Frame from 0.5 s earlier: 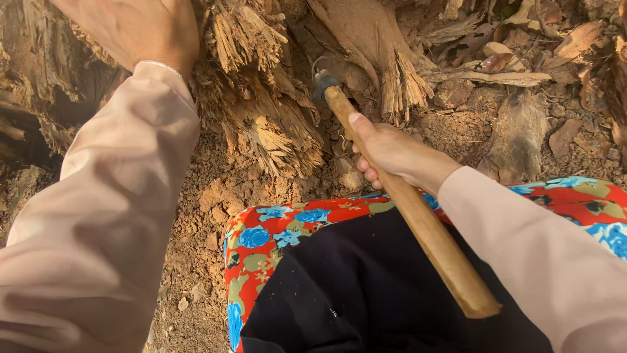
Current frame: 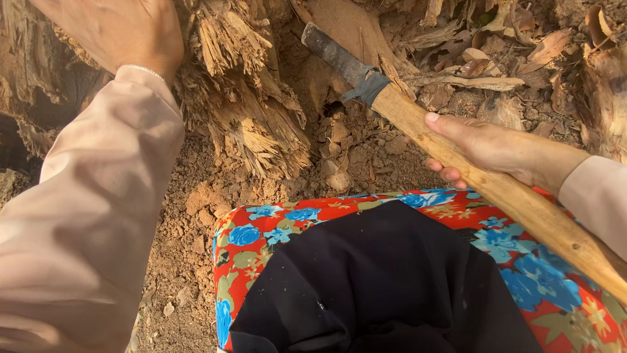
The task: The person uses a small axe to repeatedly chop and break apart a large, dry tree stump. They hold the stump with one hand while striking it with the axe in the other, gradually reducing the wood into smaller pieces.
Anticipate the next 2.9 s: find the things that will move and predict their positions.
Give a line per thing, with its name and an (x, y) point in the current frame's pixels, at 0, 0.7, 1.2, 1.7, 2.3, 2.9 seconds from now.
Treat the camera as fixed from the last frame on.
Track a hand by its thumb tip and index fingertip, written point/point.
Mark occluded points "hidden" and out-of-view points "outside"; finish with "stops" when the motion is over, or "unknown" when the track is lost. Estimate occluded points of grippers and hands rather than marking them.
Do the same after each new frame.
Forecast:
small axe with wooden handle: (453, 157) (420, 145) (447, 139) (381, 157) (409, 109) (408, 112)
right hand: (424, 117)/(422, 148) (375, 116)/(385, 144) (421, 115)/(407, 136) (330, 100)/(343, 114) (340, 66)/(360, 80) (344, 69)/(360, 83)

